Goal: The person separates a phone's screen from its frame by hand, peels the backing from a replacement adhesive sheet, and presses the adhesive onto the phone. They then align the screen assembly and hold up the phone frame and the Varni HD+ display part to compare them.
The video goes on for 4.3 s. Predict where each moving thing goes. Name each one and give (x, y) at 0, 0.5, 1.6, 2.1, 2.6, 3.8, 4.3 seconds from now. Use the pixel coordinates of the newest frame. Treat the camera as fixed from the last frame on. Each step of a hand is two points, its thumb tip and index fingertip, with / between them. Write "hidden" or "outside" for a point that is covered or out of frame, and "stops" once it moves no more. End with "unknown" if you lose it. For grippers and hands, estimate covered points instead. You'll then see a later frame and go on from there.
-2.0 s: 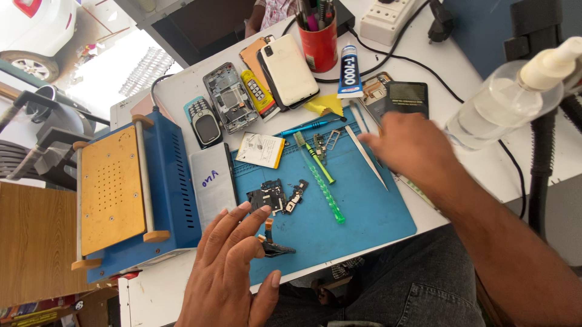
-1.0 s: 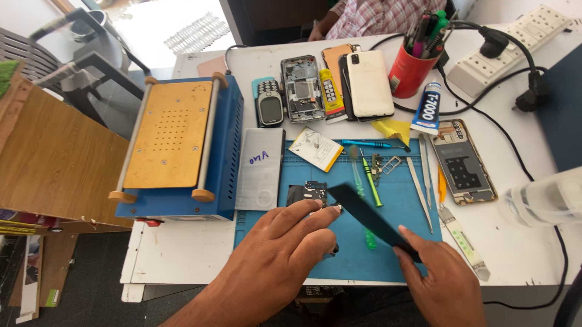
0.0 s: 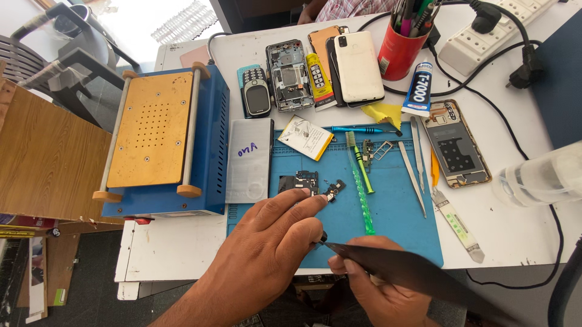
thin black plastic sheet: (418, 277) (394, 267) (351, 304) (409, 298) (444, 303) (399, 179) (458, 251)
black phone frame: (322, 238) (322, 238) (323, 242) (301, 236) (287, 244) (313, 214) (319, 222)
Varni HD+ phone display panel: hidden hidden hidden hidden (285, 248) (312, 219) (318, 228)
left hand: (312, 240)/(313, 232) (313, 241)/(314, 231) (315, 244)/(314, 234) (320, 274)/(306, 243) (324, 290)/(294, 259) (327, 241)/(295, 188) (334, 246)/(306, 190)
right hand: (351, 260)/(352, 243) (325, 258)/(326, 249) (322, 265)/(325, 250) (332, 260)/(334, 253) (341, 273)/(344, 264) (357, 233)/(362, 214) (365, 232)/(373, 227)

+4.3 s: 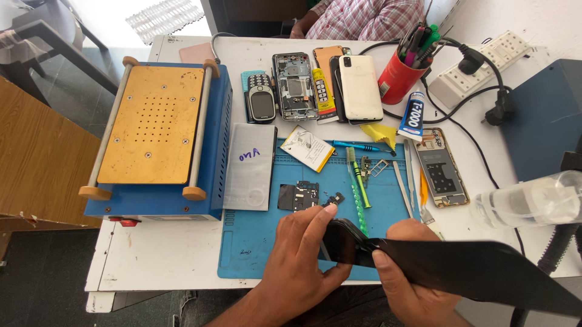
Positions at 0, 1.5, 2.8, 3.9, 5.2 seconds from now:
thin black plastic sheet: (468, 271) (480, 295) (466, 246) (417, 237) (434, 216)
black phone frame: (336, 238) (332, 255) (334, 180) (317, 191) (325, 196)
Varni HD+ phone display panel: (335, 243) (332, 261) (334, 180) (317, 191) (325, 196)
left hand: (345, 261)/(330, 207) (352, 276)/(370, 234) (253, 189)/(312, 136) (314, 165)/(331, 131) (284, 134)/(337, 135)
right hand: (380, 250)/(387, 245) (396, 254)/(396, 251) (391, 231)/(396, 222) (348, 231)/(360, 221) (366, 220)/(367, 220)

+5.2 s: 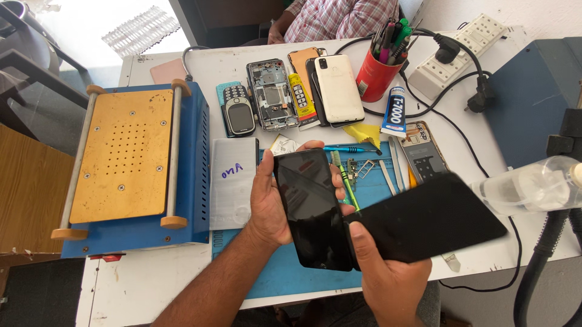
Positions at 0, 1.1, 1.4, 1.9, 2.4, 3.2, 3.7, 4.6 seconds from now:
thin black plastic sheet: (426, 221) (427, 189) (436, 188) (418, 169) (404, 203) (404, 188) stops
black phone frame: (313, 209) (329, 221) (333, 227) (328, 216) (299, 186) (300, 195) (300, 193) (311, 180)
Varni HD+ phone display panel: (313, 209) (329, 221) (333, 227) (328, 216) (299, 186) (300, 195) (297, 192) (316, 167)
left hand: (264, 149)/(319, 144) (289, 157)/(346, 160) (296, 159)/(353, 168) (283, 151)/(338, 150) (238, 142)/(290, 121) (237, 142)/(301, 140) (244, 139)/(300, 145) (282, 168)/(290, 122)
right hand: (358, 229)/(359, 227) (365, 204)/(367, 196) (368, 198)/(370, 198) (363, 191)/(366, 179) (382, 225)/(392, 198) (340, 250)/(338, 236) (336, 238)/(337, 227) (366, 207)/(359, 200)

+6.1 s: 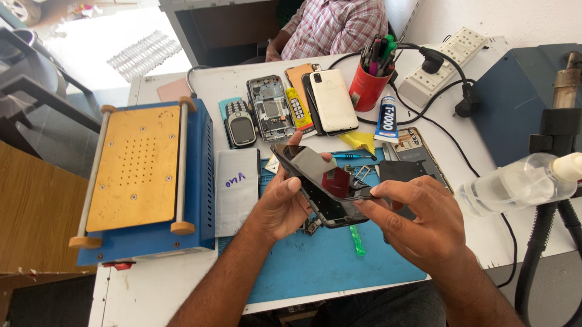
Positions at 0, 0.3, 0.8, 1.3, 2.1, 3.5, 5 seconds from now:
black phone frame: (318, 195) (317, 199) (319, 199) (322, 200) (323, 199) (314, 209) (321, 147)
Varni HD+ phone display panel: (325, 173) (323, 174) (324, 171) (327, 169) (331, 164) (329, 207) (337, 142)
left hand: (296, 181)/(298, 133) (292, 184)/(299, 134) (293, 186)/(301, 134) (296, 190)/(303, 133) (294, 192)/(306, 132) (295, 164)/(323, 168) (330, 186)/(318, 138)
right hand: (367, 205)/(360, 201) (365, 208)/(358, 203) (366, 207)/(361, 199) (369, 204)/(365, 196) (371, 188)/(372, 183) (338, 209)/(324, 163) (331, 190)/(326, 137)

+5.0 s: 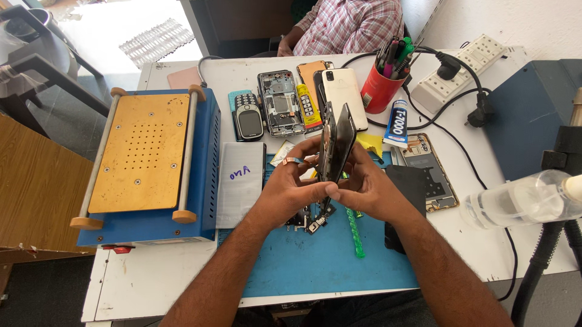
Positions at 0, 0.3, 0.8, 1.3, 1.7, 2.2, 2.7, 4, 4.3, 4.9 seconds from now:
black phone frame: (326, 150) (318, 147) (313, 150) (310, 149) (309, 148) (308, 149) (307, 149) (325, 155) (329, 152) (338, 159)
Varni HD+ phone display panel: (344, 145) (337, 145) (336, 149) (342, 149) (345, 149) (351, 150) (354, 150) (359, 193) (361, 190) (365, 200)
left hand: (333, 190)/(324, 140) (328, 181)/(318, 140) (326, 179)/(314, 139) (322, 179)/(311, 137) (320, 178)/(310, 136) (320, 180)/(310, 135) (318, 181)/(309, 136) (310, 193)/(296, 114) (309, 192)/(301, 116) (311, 202)/(316, 123)
right hand: (333, 194)/(332, 140) (327, 196)/(325, 145) (325, 197)/(326, 145) (328, 195)/(335, 139) (329, 195)/(334, 139) (331, 194)/(339, 136) (332, 195)/(341, 136) (344, 187)/(333, 187) (349, 195)/(333, 188) (369, 183)/(348, 171)

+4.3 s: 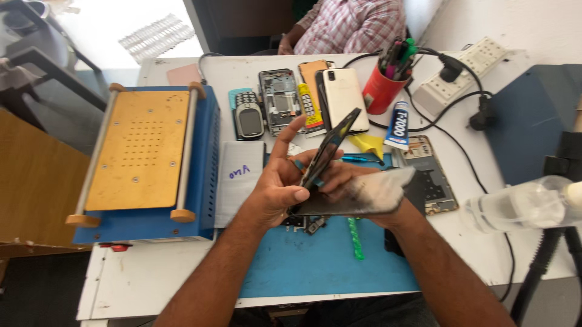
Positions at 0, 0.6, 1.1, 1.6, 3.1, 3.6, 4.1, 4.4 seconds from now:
black phone frame: (327, 154) (337, 162) (324, 147) (316, 149) (289, 150) (285, 150) (281, 149) (278, 147)
Varni HD+ phone display panel: (359, 193) (362, 203) (359, 173) (364, 163) (366, 178) (369, 178) (371, 180) (375, 180)
left hand: (306, 195)/(300, 117) (308, 205)/(315, 125) (315, 190)/(309, 121) (319, 194)/(311, 128) (300, 194)/(297, 137) (297, 194)/(295, 138) (291, 193)/(289, 133) (289, 193)/(289, 131)
right hand: (347, 197)/(331, 190) (367, 186)/(346, 173) (331, 220)/(328, 167) (318, 199)/(330, 153) (325, 221)/(337, 162) (330, 222)/(338, 160) (332, 222)/(340, 159) (335, 224)/(341, 161)

